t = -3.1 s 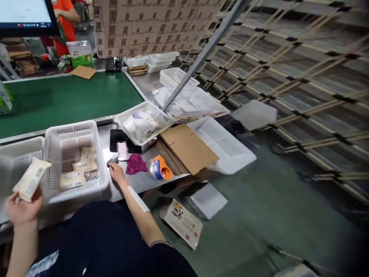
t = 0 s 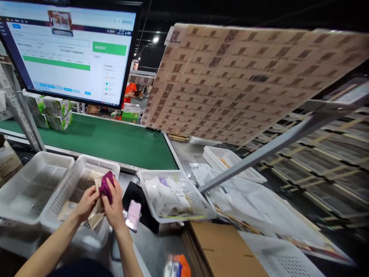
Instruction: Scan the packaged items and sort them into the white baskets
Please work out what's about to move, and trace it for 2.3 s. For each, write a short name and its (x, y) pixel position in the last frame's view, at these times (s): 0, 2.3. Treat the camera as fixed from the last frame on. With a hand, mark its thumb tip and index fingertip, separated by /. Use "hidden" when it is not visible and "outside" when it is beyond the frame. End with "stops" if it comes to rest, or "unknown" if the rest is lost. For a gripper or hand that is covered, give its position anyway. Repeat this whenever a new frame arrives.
purple cloth: (107, 186) (137, 225)
beige packet: (98, 187) (98, 178)
beige packet: (96, 218) (92, 210)
left hand: (100, 186)/(100, 184) (94, 204)/(99, 198)
right hand: (106, 193)/(107, 178) (145, 225)/(143, 220)

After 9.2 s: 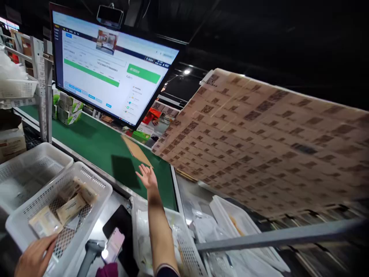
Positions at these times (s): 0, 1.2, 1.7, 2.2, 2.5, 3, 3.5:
right hand: (146, 165)/(139, 166) outside (116, 243)/(117, 223) unknown

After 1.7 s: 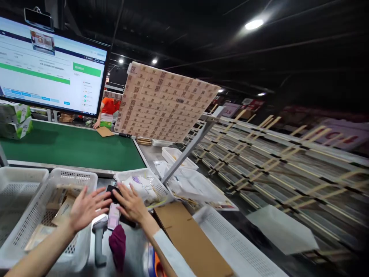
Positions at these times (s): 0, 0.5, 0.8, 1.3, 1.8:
purple cloth: (118, 246) (118, 246) (118, 246) (118, 246) (114, 237)

